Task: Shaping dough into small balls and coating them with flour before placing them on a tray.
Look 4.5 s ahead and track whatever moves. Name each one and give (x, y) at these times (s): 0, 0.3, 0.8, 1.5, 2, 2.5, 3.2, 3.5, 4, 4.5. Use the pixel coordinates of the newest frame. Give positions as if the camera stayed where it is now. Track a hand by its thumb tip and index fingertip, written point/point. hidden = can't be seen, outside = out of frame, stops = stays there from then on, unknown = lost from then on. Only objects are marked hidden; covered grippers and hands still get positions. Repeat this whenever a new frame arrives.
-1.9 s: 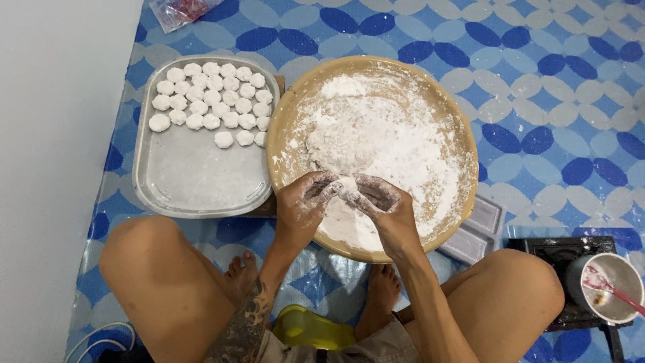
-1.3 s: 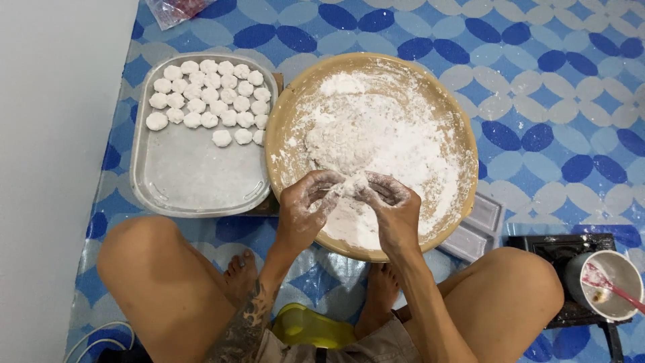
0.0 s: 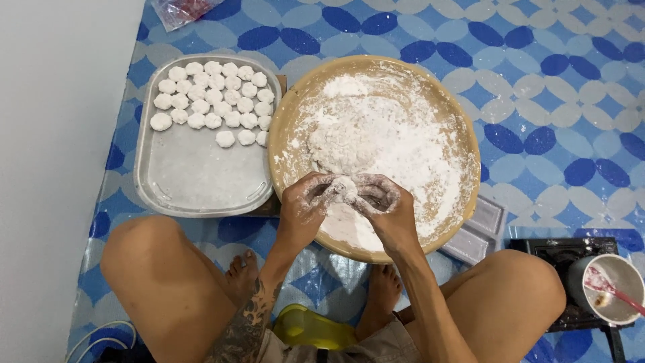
small floured dough ball: (344, 189) (346, 186) (342, 188) (320, 189) (323, 191) (325, 188) (317, 187) (305, 182) (264, 165) (213, 147)
left hand: (337, 188)/(340, 181) (334, 194)/(338, 177) (331, 198)/(330, 180) (302, 200)/(305, 178) (309, 198)/(311, 187) (320, 201)/(314, 183) (305, 199)/(303, 180) (298, 192)/(294, 172) (259, 174)/(253, 162) (208, 154)/(205, 144)
right hand: (348, 203)/(359, 183) (355, 194)/(358, 182) (349, 188)/(351, 184) (328, 189)/(328, 186) (328, 202)/(334, 188) (332, 194)/(338, 184) (322, 189)/(328, 183) (313, 186)/(317, 181) (275, 162)/(280, 157) (246, 158)/(237, 139)

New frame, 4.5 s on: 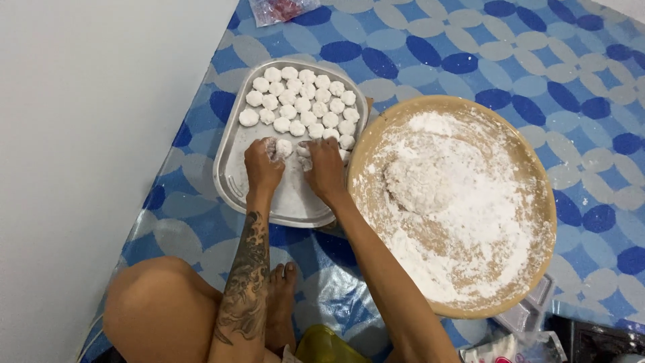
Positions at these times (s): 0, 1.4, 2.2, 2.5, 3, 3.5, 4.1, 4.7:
small floured dough ball: hidden hidden hidden hidden (472, 204) (488, 204) (474, 204) (468, 210)
large lump of dough: (418, 183) (424, 179) (429, 182) (425, 182) (427, 179) (424, 178) (415, 175) (402, 173)
left hand: (277, 154)/(276, 145) (400, 207)/(421, 179) (404, 205)/(421, 183) (404, 205)/(421, 183) (405, 204)/(421, 181) (406, 203)/(420, 181) (439, 214)/(462, 186) (425, 202)/(436, 195)
right hand: (311, 166)/(307, 146) (429, 192)/(435, 192) (456, 208)/(454, 173) (445, 204)/(443, 192) (466, 209)/(469, 203) (488, 211)/(493, 198) (470, 215)/(475, 202) (456, 211)/(468, 202)

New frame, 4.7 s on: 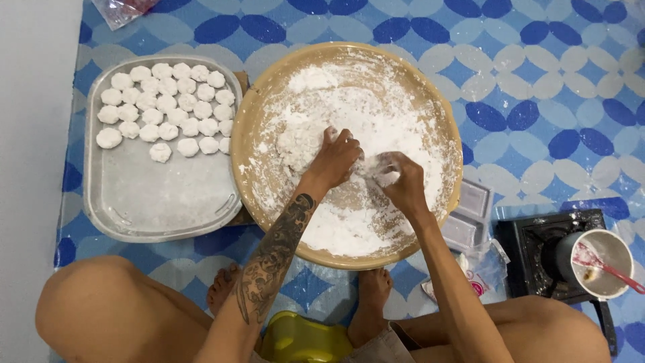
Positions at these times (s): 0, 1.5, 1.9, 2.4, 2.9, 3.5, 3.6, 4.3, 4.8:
small floured dough ball: (377, 167) (383, 180) (358, 197) (351, 198) (354, 192) (370, 186) (348, 197) (333, 205) (332, 203)
left hand: (344, 170)/(353, 159) (342, 188)/(361, 135) (312, 160)/(294, 111) (287, 229)/(272, 178) (285, 228)/(271, 182) (283, 231)/(273, 185) (287, 227)/(273, 185) stops
right hand: (366, 172)/(374, 159) (390, 192)/(388, 169) (376, 208)/(363, 192) (365, 207)/(353, 192) (357, 195)/(358, 186) (369, 190)/(370, 179) (356, 202)/(352, 193) (338, 214)/(331, 202) (338, 215)/(328, 204)

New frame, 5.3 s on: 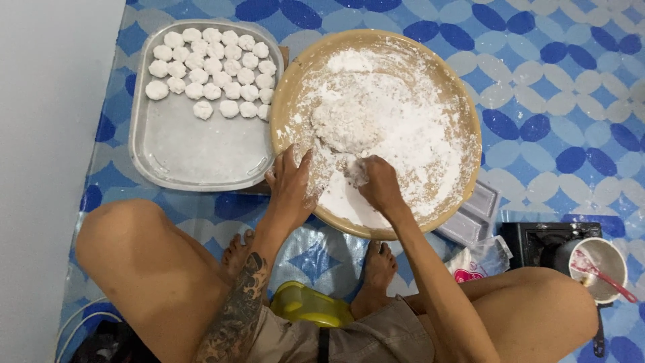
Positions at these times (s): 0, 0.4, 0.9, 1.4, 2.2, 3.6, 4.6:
small floured dough ball: (357, 170) (355, 171) (344, 170) (356, 172) (360, 174) (361, 175) (349, 171)
right hand: (360, 185)/(358, 166) (364, 183)/(355, 160) (356, 177)/(345, 166) (365, 186)/(358, 164) (369, 186)/(366, 167) (361, 181)/(363, 167) (354, 171)/(347, 172)

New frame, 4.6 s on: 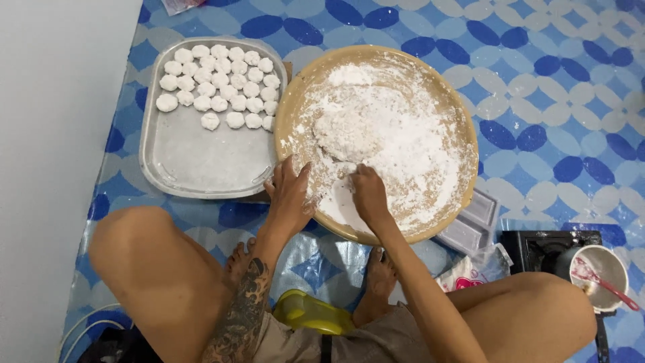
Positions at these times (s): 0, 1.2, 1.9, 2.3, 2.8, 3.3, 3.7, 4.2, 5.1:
small floured dough ball: (352, 180) (355, 186) (368, 184) (367, 189) (358, 183) (365, 184) (364, 181) (365, 171) (361, 184)
left hand: (314, 202)/(308, 167) (322, 203)/(315, 170) (321, 205)/(313, 172) (318, 205)/(311, 171) (325, 201)/(315, 173) (328, 200)/(314, 174) (320, 207)/(315, 175) (321, 209)/(316, 173) (325, 206)/(319, 174)
right hand: (357, 181)/(350, 182) (365, 191)/(355, 184) (378, 195)/(371, 179) (383, 195)/(371, 188) (371, 192)/(359, 182) (380, 190)/(368, 184) (372, 187)/(369, 175) (357, 184)/(363, 158) (373, 196)/(368, 178)

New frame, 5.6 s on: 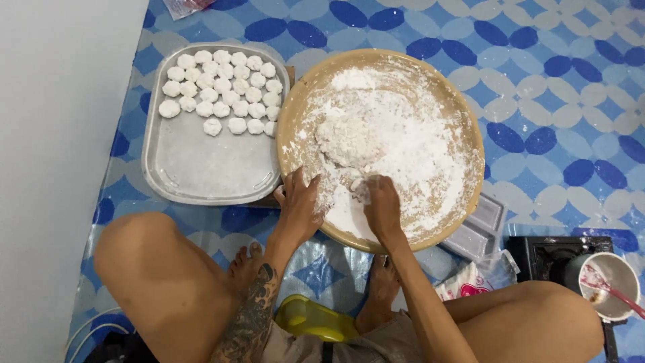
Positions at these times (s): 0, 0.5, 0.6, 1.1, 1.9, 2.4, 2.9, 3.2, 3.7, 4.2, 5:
left hand: (326, 212)/(318, 179) (326, 206)/(317, 178) (327, 210)/(321, 178) (351, 189)/(351, 177) (343, 191)/(345, 179) (353, 194)/(351, 166) (352, 189)/(354, 169) (350, 191)/(354, 179) (360, 193)/(361, 174) (365, 202)/(363, 174) (362, 197)/(359, 179)
right hand: (373, 195)/(365, 185) (365, 196)/(361, 180) (364, 200)/(364, 174) (363, 198)/(368, 189) (364, 196)/(378, 176) (370, 193)/(385, 174) (370, 195)/(380, 172) (370, 191)/(377, 183) stops

